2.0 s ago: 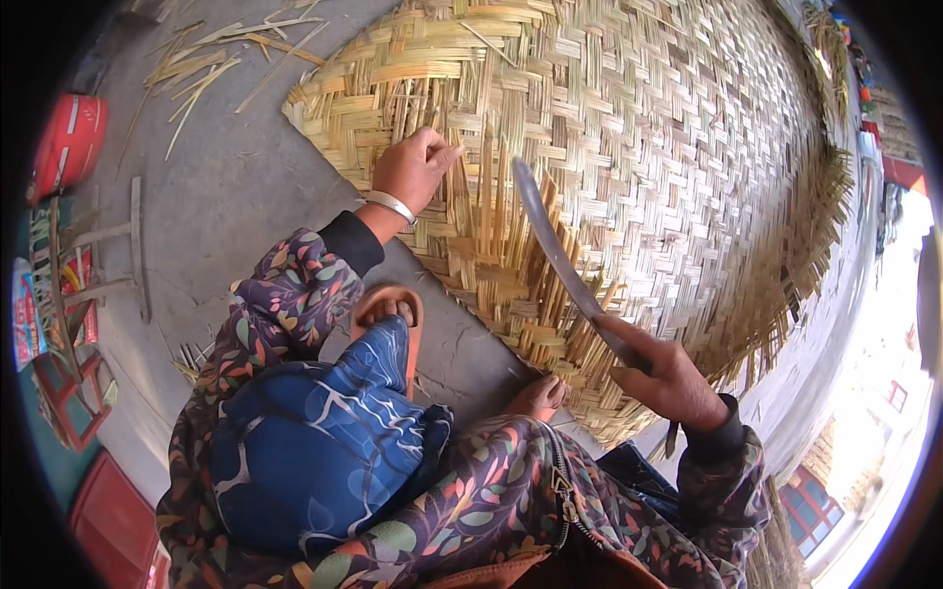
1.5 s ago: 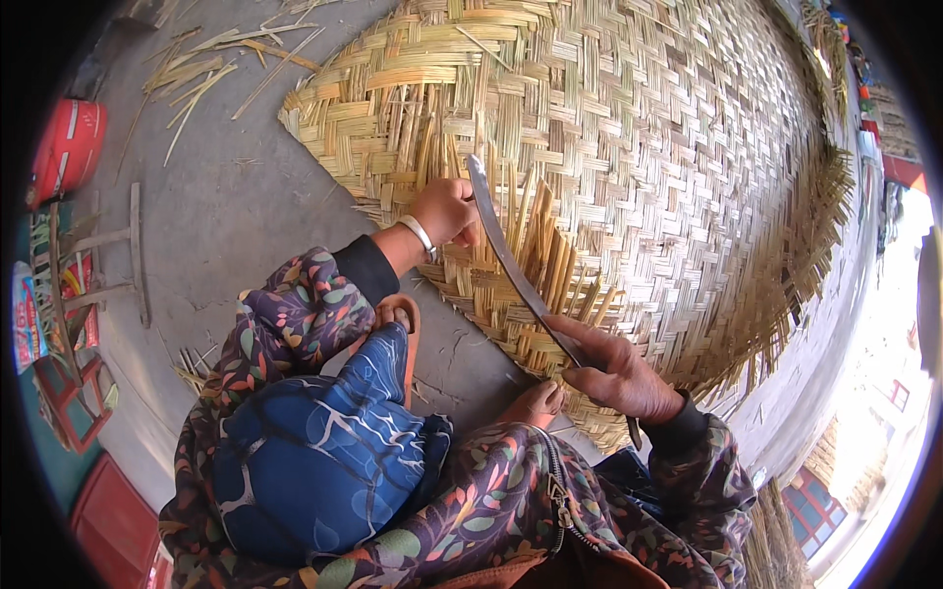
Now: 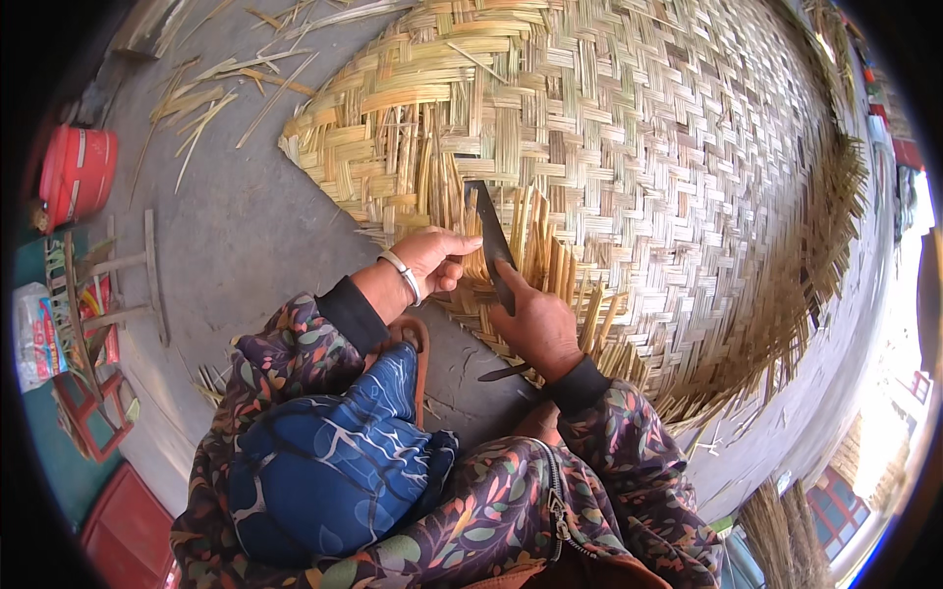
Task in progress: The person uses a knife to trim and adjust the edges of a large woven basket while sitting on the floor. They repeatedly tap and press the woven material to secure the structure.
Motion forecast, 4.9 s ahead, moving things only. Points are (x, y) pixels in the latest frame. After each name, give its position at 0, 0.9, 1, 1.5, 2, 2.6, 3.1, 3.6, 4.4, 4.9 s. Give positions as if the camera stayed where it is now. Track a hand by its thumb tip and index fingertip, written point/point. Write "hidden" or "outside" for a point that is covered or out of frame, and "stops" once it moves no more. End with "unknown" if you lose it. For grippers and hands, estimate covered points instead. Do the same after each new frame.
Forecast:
long curved metal knife: (501, 268) (502, 269) (503, 271) (500, 268) (501, 268) (502, 271) (502, 271) (499, 271) (596, 338) (551, 344)
left hand: (479, 236)/(468, 249) (484, 211)/(476, 222) (486, 213)/(477, 226) (485, 221)/(462, 238) (484, 221)/(454, 225) (492, 227)/(472, 240) (491, 221)/(478, 237) (484, 234)/(469, 240) (500, 223)/(491, 203) (513, 252)/(500, 261)
right hand: (498, 311)/(505, 261) (501, 312)/(506, 260) (501, 311)/(505, 261) (499, 311)/(505, 260) (496, 311)/(506, 262) (497, 310)/(506, 260) (495, 309)/(506, 260) (494, 307)/(504, 259) (632, 430)/(620, 374) (590, 421)/(574, 370)

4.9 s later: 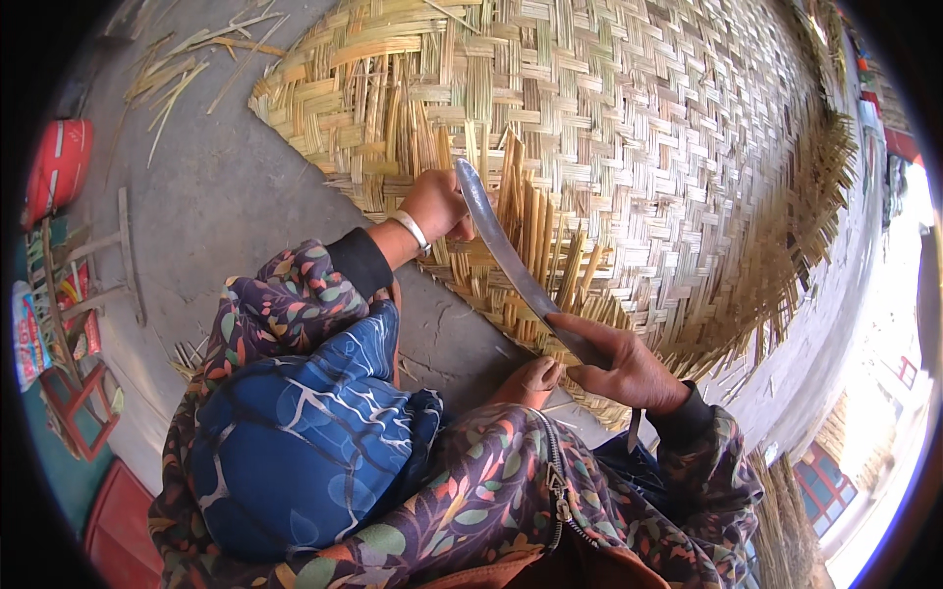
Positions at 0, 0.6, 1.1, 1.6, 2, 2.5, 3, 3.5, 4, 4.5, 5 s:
long curved metal knife: (529, 292) (521, 255) (514, 259) (509, 257) (497, 241) (492, 240) (499, 241) (566, 303) (544, 302) (529, 270) (525, 268)
left hand: (487, 200)/(474, 209) (465, 189)/(452, 202) (463, 186)/(456, 197) (462, 180)/(453, 193) (466, 179)/(461, 190) (469, 190)/(462, 204) (473, 207)/(437, 202) (467, 175)/(440, 187) (506, 200)/(498, 207) (475, 202)/(469, 206) (472, 186)/(474, 196)
right hand: (574, 373)/(554, 319) (557, 315)/(540, 270) (544, 328)/(534, 278) (530, 325)/(523, 277) (500, 290)/(506, 242) (494, 283)/(500, 233) (503, 289)/(503, 239) (598, 374)/(594, 319) (581, 379)/(562, 329) (562, 332)/(549, 293) (549, 336)/(544, 294)

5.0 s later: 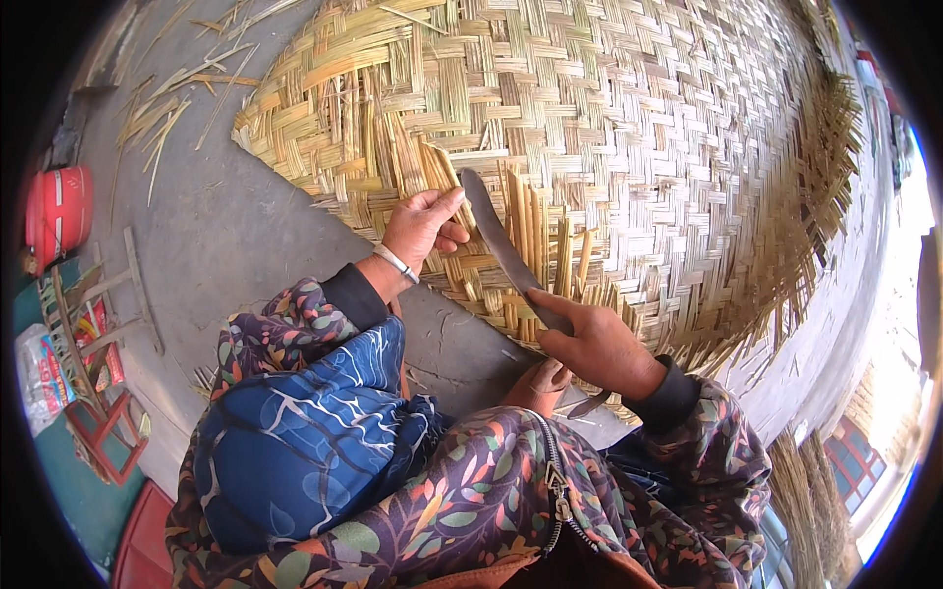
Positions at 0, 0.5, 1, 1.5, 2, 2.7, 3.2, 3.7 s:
long curved metal knife: (517, 271) (506, 251) (501, 248) (552, 295) (542, 102) (406, 150) (453, 164) (462, 203)
left hand: (458, 191)/(462, 201) (467, 189)/(464, 204) (482, 201)/(462, 216) (486, 215)/(451, 214) (442, 258)/(430, 255) (414, 237)/(411, 224) (384, 155)/(362, 151) (380, 150)/(363, 153)
right hand: (546, 339)/(540, 295) (513, 300)/(515, 252) (508, 294)/(511, 244) (577, 367)/(578, 315) (479, 268)/(495, 174) (434, 242)/(427, 173) (463, 243)/(470, 188) (476, 273)/(481, 224)

